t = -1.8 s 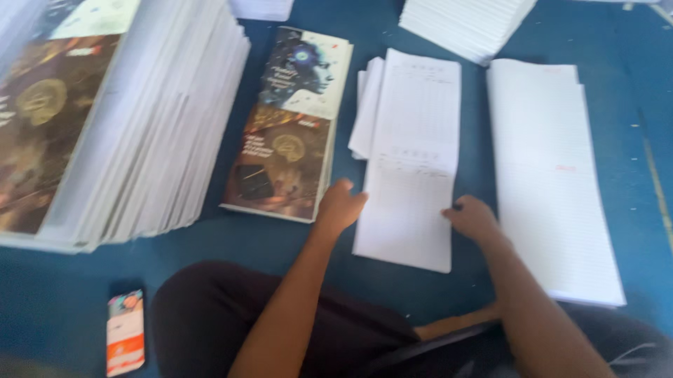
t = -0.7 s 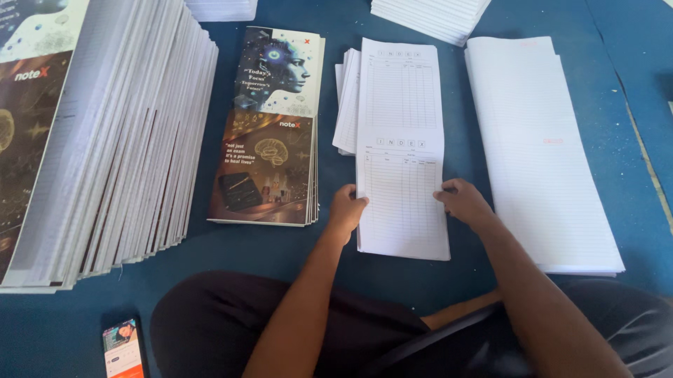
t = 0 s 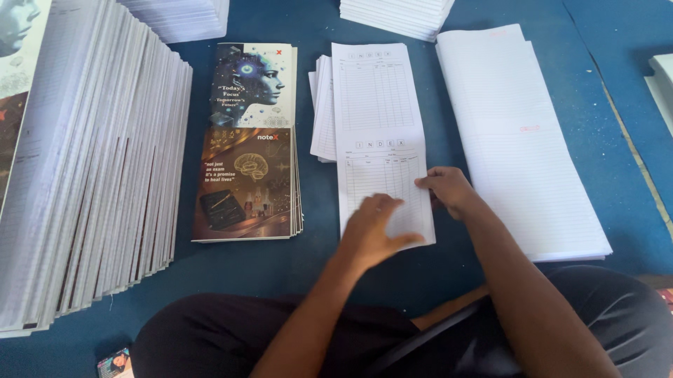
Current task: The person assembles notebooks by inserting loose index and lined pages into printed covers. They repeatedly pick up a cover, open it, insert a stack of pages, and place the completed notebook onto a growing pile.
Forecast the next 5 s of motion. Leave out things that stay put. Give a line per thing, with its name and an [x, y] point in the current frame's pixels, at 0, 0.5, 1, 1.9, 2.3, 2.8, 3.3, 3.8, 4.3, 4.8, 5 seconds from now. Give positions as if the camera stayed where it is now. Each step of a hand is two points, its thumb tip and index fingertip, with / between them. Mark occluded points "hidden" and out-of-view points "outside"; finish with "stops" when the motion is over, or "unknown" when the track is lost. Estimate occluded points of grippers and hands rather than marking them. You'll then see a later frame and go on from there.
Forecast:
folded index sheet: [381, 147] [379, 146] [379, 147] [344, 151] [352, 154] [351, 154] [352, 153] [347, 157] stops
folded bundle of lined pages: [511, 134] [511, 134] [511, 134] [511, 134] [511, 134] [511, 134] [511, 134] [506, 132] [504, 130] [493, 130] [494, 132]
left hand: [415, 235]/[397, 204] [398, 218]/[400, 212] [381, 201]/[382, 203] [259, 238]/[252, 225] [266, 242]/[258, 233] [327, 223]/[316, 206] [344, 222]/[337, 183] [459, 213]/[442, 203] [493, 196]/[480, 190] stops
right hand: [416, 180]/[417, 184] [417, 169]/[415, 183] [429, 158]/[425, 181] [420, 192]/[435, 180] [424, 181]/[433, 177] [410, 191]/[430, 175] [459, 176]/[479, 156] [469, 168]/[489, 143] [454, 127]/[466, 124] [448, 95]/[485, 41] [451, 99]/[493, 51]

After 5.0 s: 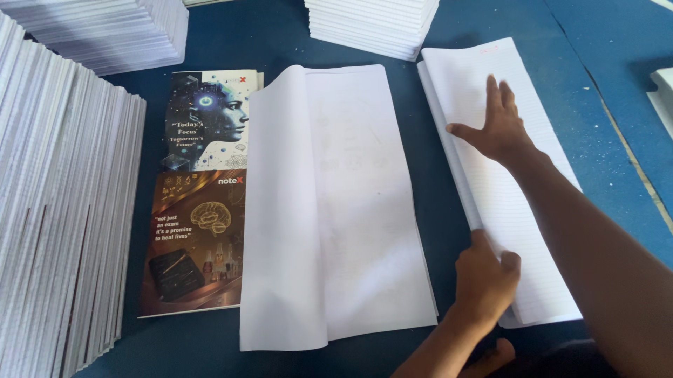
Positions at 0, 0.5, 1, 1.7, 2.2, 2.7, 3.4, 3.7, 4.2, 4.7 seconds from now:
folded index sheet: [328, 203] [328, 203] [328, 203] [328, 203] [331, 197] [311, 204] [339, 205] [372, 189] [356, 191] [355, 190]
folded bundle of lined pages: [501, 173] [510, 175] [510, 183] [509, 172] [450, 155] [397, 177] [399, 182] [421, 148] hidden hidden
left hand: [507, 255]/[491, 248] [495, 238]/[485, 224] [472, 241]/[460, 229] [454, 242]/[447, 237] [265, 238]/[249, 252] [288, 253]/[242, 229] [306, 215]/[323, 198] [317, 220]/[307, 203] [288, 196]/[307, 192] [289, 195]/[307, 191]
right hand: [448, 131]/[495, 76] [520, 155]/[565, 158] [521, 171]/[538, 175] [529, 158]/[536, 138] [477, 151]/[478, 125] [419, 177]/[424, 150] [404, 182]/[414, 163] [407, 186]/[411, 168] [393, 185]/[391, 172] [391, 196]/[391, 176]

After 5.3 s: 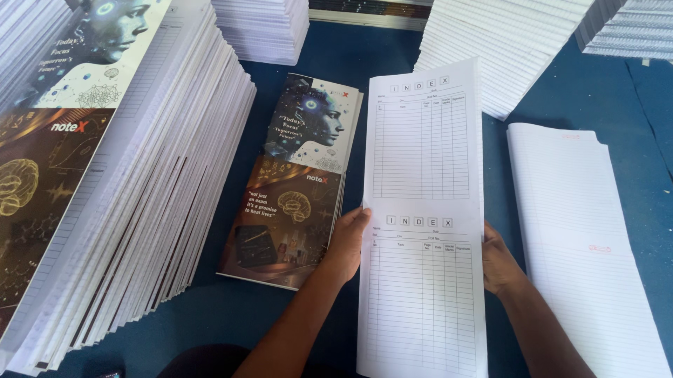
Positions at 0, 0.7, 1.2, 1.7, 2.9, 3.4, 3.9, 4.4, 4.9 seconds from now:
folded index sheet: [424, 219] [423, 223] [419, 224] [425, 209] [440, 204] [439, 223] [436, 225] stops
printed noteX notebook cover: [298, 170] [298, 170] [298, 170] [298, 170] [298, 170] [298, 170] [303, 187] [300, 177] [303, 182]
left hand: [369, 210]/[382, 213] [378, 216]/[385, 217] [384, 221]/[389, 222] [393, 217]/[397, 208] [399, 219]/[395, 214] [345, 230]/[311, 189] [338, 252]/[315, 204] [339, 242]/[330, 223] [335, 261]/[331, 221]
right hand: [456, 244]/[454, 218] [457, 239]/[452, 218] [456, 227]/[446, 224] [457, 223]/[456, 210] [456, 222]/[459, 211] [459, 233]/[465, 227] [453, 233]/[459, 229] stops

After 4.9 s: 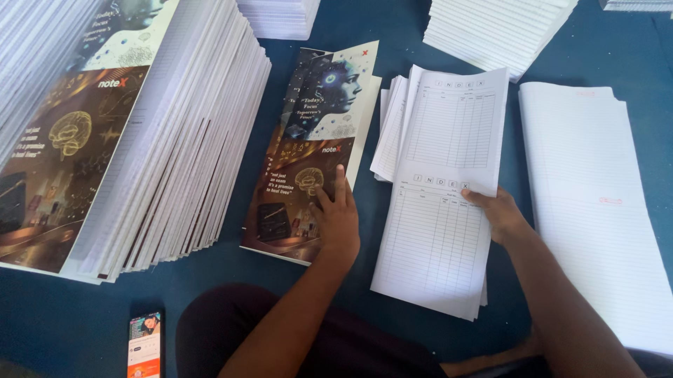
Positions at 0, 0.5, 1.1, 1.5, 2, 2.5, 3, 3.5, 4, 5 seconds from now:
folded index sheet: [443, 186] [444, 186] [448, 184] [510, 162] [531, 157] [488, 163] [508, 147] hidden hidden hidden
printed noteX notebook cover: [314, 145] [310, 145] [310, 132] [400, 143] [406, 143] [418, 148] [437, 169] [435, 166] stops
left hand: [346, 218]/[341, 180] [338, 216]/[331, 177] [347, 195]/[309, 139] [419, 217]/[392, 155] [442, 227]/[429, 175] [462, 243]/[455, 187] [487, 241]/[474, 221] [382, 163]/[387, 155] [381, 157]/[388, 151] [380, 157]/[387, 150]
right hand: [463, 191]/[467, 189] [462, 191]/[468, 186] [469, 188]/[474, 181] [533, 171]/[543, 156] [546, 165]/[563, 150] [475, 174]/[478, 162] [473, 180]/[473, 169] [472, 177]/[469, 168] [479, 180]/[474, 176] [475, 182]/[470, 177]

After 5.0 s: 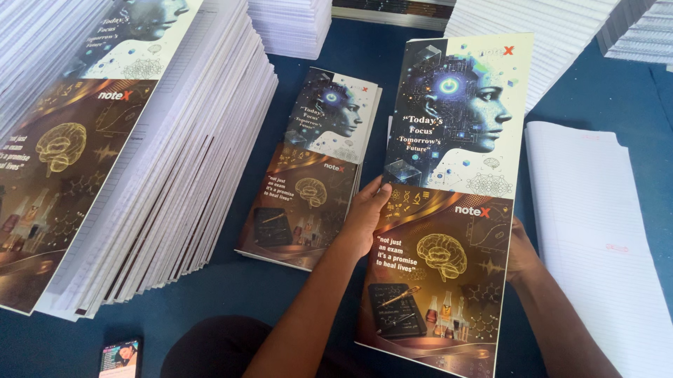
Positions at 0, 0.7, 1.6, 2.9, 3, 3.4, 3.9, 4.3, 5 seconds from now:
printed noteX notebook cover: [448, 194] [448, 193] [450, 193] [445, 168] [426, 153] [292, 90] [152, 58] [153, 91] [158, 97]
left hand: [390, 184]/[396, 176] [392, 185]/[397, 178] [406, 197]/[401, 178] [387, 174]/[377, 146] [366, 158]/[366, 134] [203, 74]/[211, 66] [23, 43]/[44, 31] [45, 79]/[49, 70] [66, 87]/[72, 93]
right hand: [482, 216]/[475, 210] [484, 218]/[486, 210] [484, 220]/[477, 211] [490, 184]/[486, 158] [471, 171]/[462, 155] [321, 114]/[318, 107] [157, 104]/[165, 91] [150, 123]/[161, 118] [152, 136]/[170, 116]

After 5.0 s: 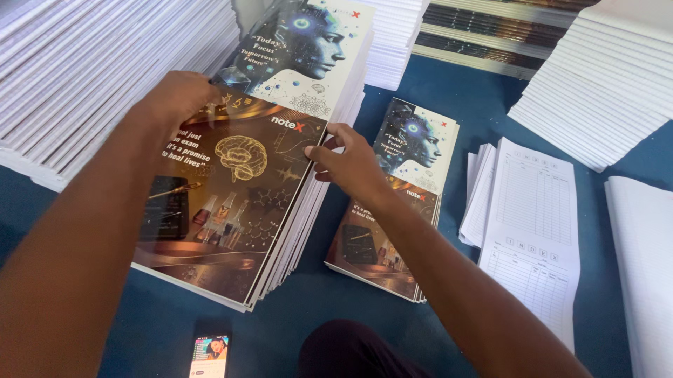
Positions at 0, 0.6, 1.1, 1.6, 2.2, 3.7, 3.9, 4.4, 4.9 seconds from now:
printed noteX notebook cover: [265, 110] [266, 111] [260, 113] [217, 92] [254, 70] stops
folded index sheet: [532, 249] [532, 249] [532, 249] [532, 249] [532, 249] [538, 238] [545, 239] [547, 238] [557, 243]
left hand: [222, 97]/[223, 102] [221, 105]/[218, 118] [214, 108]/[190, 88] [337, 53]/[327, 29] [491, 260]/[474, 240] [497, 286]/[488, 275] [500, 279]/[493, 270] [503, 277]/[504, 268] [527, 298]/[519, 282]
right hand: [309, 149]/[315, 133] [281, 163]/[330, 151] [284, 175]/[327, 154] [479, 228]/[467, 217] [580, 323]/[581, 313] [578, 298]/[585, 310] [597, 300]/[587, 311] [596, 300]/[576, 309] [580, 293]/[576, 301]

